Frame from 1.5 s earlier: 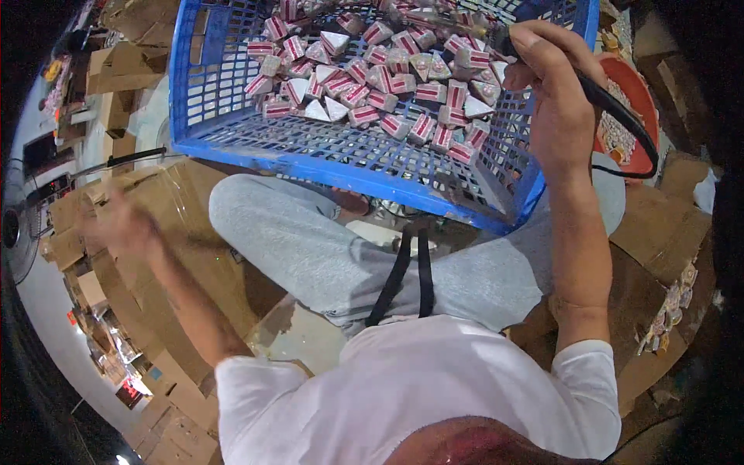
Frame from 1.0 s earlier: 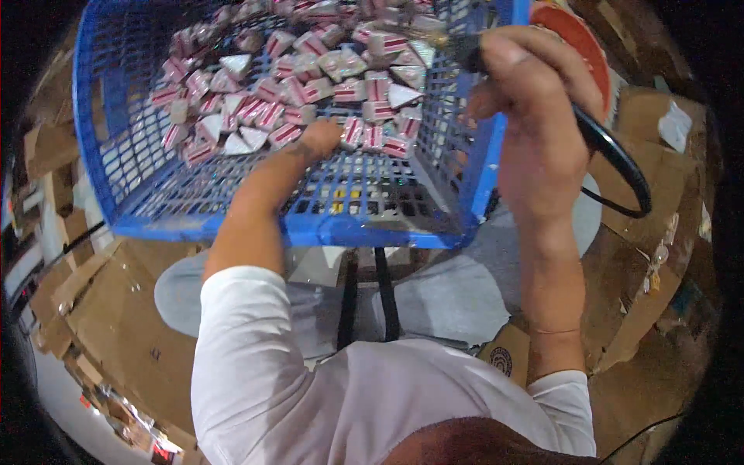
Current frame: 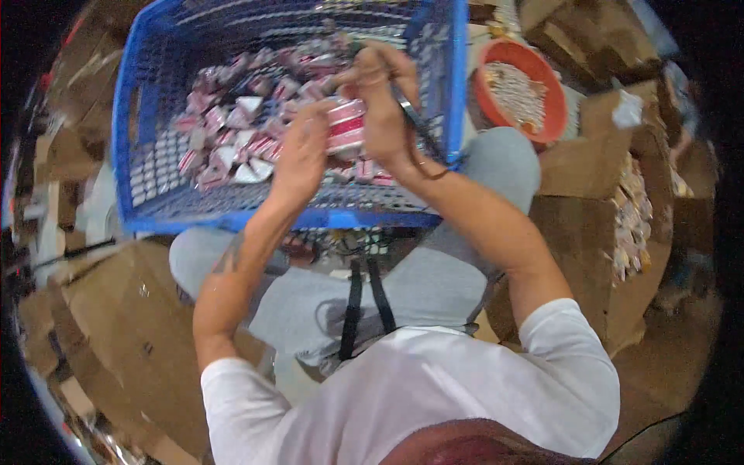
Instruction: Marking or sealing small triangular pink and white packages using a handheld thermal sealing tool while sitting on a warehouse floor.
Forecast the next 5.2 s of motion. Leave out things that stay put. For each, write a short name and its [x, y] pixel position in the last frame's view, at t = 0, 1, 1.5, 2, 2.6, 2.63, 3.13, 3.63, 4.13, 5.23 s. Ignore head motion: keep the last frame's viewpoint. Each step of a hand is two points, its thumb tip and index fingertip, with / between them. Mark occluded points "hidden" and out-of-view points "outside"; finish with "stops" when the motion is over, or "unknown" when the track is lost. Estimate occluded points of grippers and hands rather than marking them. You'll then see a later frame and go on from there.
black corded heat sealing tool: [389, 87] [366, 132] [362, 129] [359, 130] [361, 130] [361, 130] [366, 130] [361, 129] [417, 63] [402, 55]
triangular pink and white package: [344, 126] [268, 115] [272, 108] [269, 110] [271, 111] [271, 110] [273, 112] [277, 112] [122, 196] hidden
left hand: [322, 117]/[328, 106] [267, 107]/[271, 102] [269, 105]/[270, 99] [267, 106]/[266, 102] [272, 109]/[264, 104] [273, 109]/[265, 105] [271, 107]/[270, 105] [276, 109]/[269, 104] [116, 227]/[113, 205] [298, 154]/[285, 144]
right hand: [355, 63]/[353, 53] [348, 138]/[343, 115] [338, 134]/[339, 115] [335, 134]/[336, 118] [333, 135]/[335, 119] [333, 135]/[334, 119] [341, 128]/[344, 115] [340, 132]/[342, 118] [410, 52]/[398, 49] [400, 46]/[391, 47]

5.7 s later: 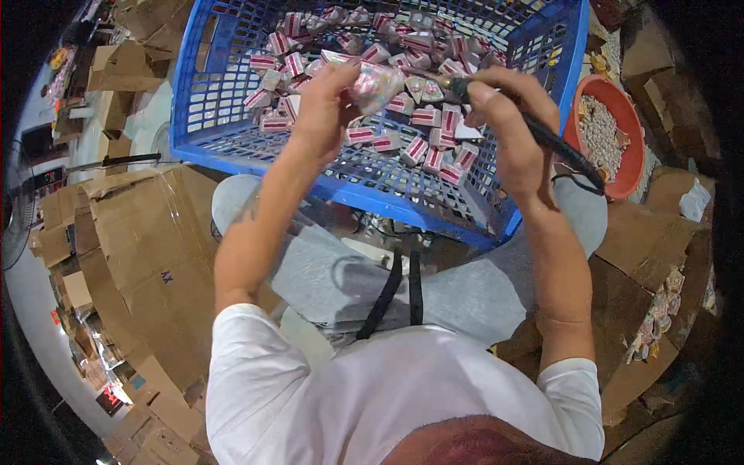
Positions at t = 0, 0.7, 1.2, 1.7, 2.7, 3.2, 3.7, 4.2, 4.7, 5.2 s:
black corded heat sealing tool: [494, 100] [470, 134] [471, 135] [472, 136] [474, 138] [519, 108] [573, 85] [576, 89] [542, 76] [472, 146]
triangular pink and white package: [415, 150] [415, 150] [415, 150] [415, 150] [415, 150] [415, 150] [415, 150] [419, 151] [404, 105] [366, 85]
left hand: [353, 62]/[370, 68] [365, 69]/[361, 69] [369, 70]/[361, 76] [379, 75]/[359, 71] [380, 76]/[363, 69] [368, 70]/[368, 77] [88, 257]/[68, 260] [413, 162]/[416, 145] [393, 118]/[397, 87] [372, 111]/[345, 48]
right hand: [481, 93]/[472, 83] [446, 123]/[448, 108] [445, 125]/[446, 107] [445, 124]/[448, 110] [446, 126]/[450, 114] [506, 99]/[498, 86] [574, 59]/[555, 60] [570, 69]/[557, 67] [530, 64]/[516, 53] [450, 138]/[452, 119]

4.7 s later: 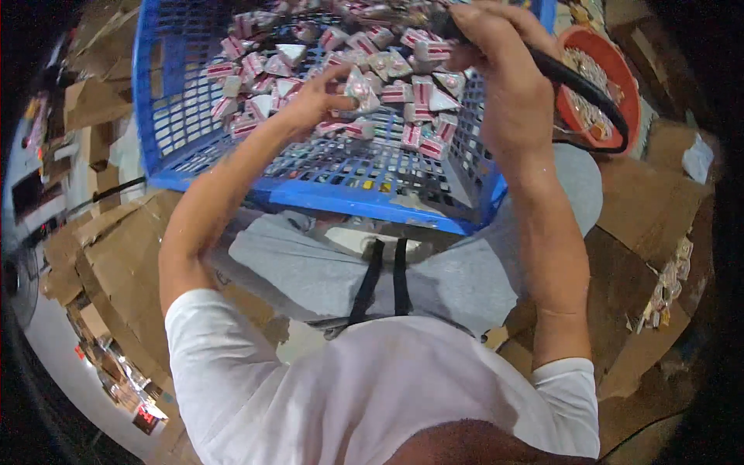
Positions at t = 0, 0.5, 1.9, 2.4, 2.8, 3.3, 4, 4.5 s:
black corded heat sealing tool: [494, 37] [405, 146] [404, 142] [405, 144] [404, 146] [418, 144] [460, 109] [555, 59]
triangular pink and white package: [360, 91] [293, 91] [304, 88] [307, 89] [309, 89] [308, 90] [308, 92] [109, 348]
left hand: [351, 106]/[353, 71] [306, 117]/[266, 55] [316, 115]/[274, 53] [319, 116]/[280, 54] [322, 116]/[284, 56] [324, 119]/[284, 54] [319, 119]/[278, 56] [102, 322]/[86, 325]
right hand: [473, 25]/[456, 15] [375, 142]/[378, 116] [369, 142]/[379, 113] [369, 140]/[378, 115] [368, 141]/[376, 119] [382, 132]/[394, 110] [430, 96]/[426, 77] [516, 6]/[488, 10]

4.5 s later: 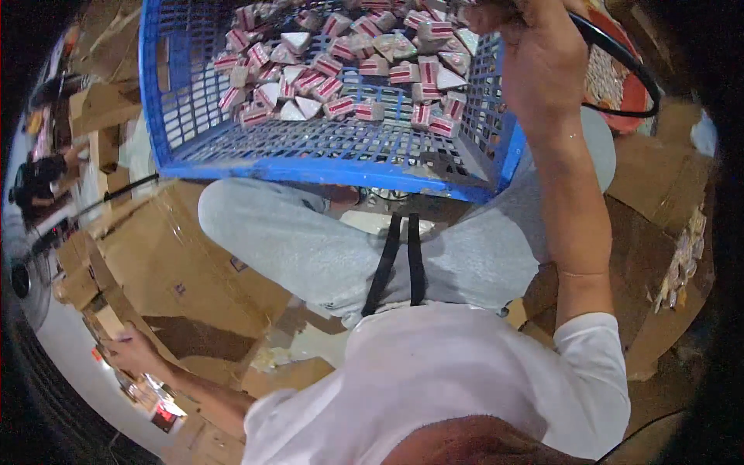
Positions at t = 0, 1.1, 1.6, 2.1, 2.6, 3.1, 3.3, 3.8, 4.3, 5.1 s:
black corded heat sealing tool: [552, 14] [594, 16] [529, 1] [437, 74] [412, 118] stops
triangular pink and white package: hidden [406, 102] [406, 91] [294, 70] [308, 68] [313, 66] [313, 66] [315, 69] [317, 70] [321, 72]
left hand: [113, 312]/[95, 316] [396, 105]/[403, 97] [402, 98]/[403, 87] [294, 59]/[303, 37] [289, 62]/[294, 28] [296, 65]/[300, 28] unknown
right hand: outside outside outside [408, 72]/[412, 49] [390, 119]/[382, 90] [390, 115]/[382, 89] [391, 116]/[384, 89] [385, 113]/[386, 89] [381, 115]/[382, 89] [381, 113]/[389, 89]

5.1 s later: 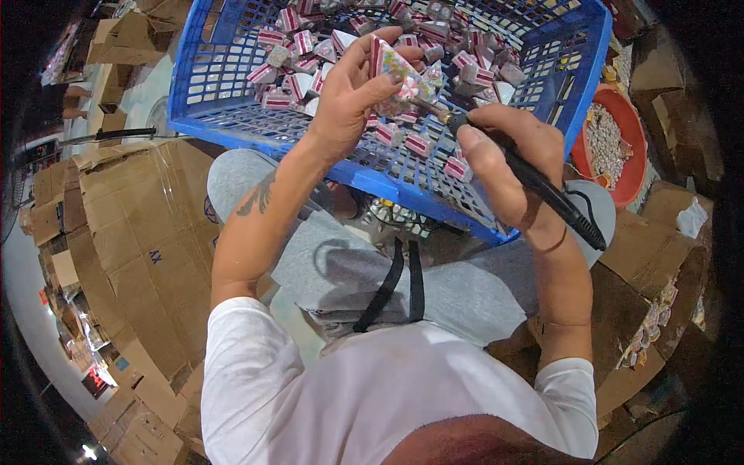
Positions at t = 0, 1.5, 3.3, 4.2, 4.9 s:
black corded heat sealing tool: [493, 149] [580, 77] [514, 139] stops
triangular pink and white package: [418, 144] [411, 147] [408, 75] stops
left hand: [398, 75]/[396, 33] [418, 151]/[421, 134] [391, 51]/[402, 34] [397, 56]/[401, 32] [398, 57]/[403, 33]
right hand: [471, 138]/[477, 120] [578, 75]/[567, 59] [490, 126]/[495, 108] [482, 126]/[488, 112] [483, 127]/[487, 115]

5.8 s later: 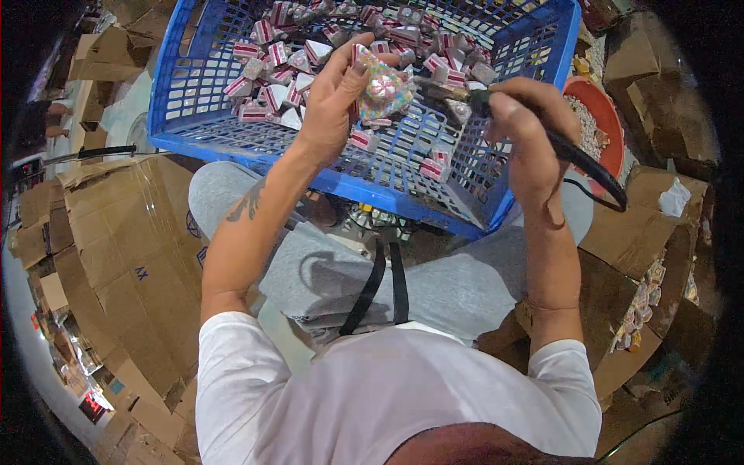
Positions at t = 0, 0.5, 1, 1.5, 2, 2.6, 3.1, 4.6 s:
black corded heat sealing tool: [517, 119] [546, 97] [589, 87] [569, 90] [468, 116] [446, 184] [435, 185] [526, 92]
triangular pink and white package: [381, 86] [292, 71] hidden hidden hidden hidden [234, 206] hidden
left hand: [362, 61]/[373, 40] [248, 50]/[276, 30] [100, 196]/[66, 199] [181, 169]/[172, 159] [268, 204]/[263, 200] [282, 202]/[275, 200] [241, 212]/[224, 200] [192, 93]/[165, 85]
right hand: [501, 103]/[491, 93] [523, 73]/[515, 65] [599, 65]/[579, 55] [557, 68]/[545, 59] [470, 115]/[469, 98] [435, 186]/[442, 169] [418, 174]/[422, 156] [510, 75]/[524, 63]

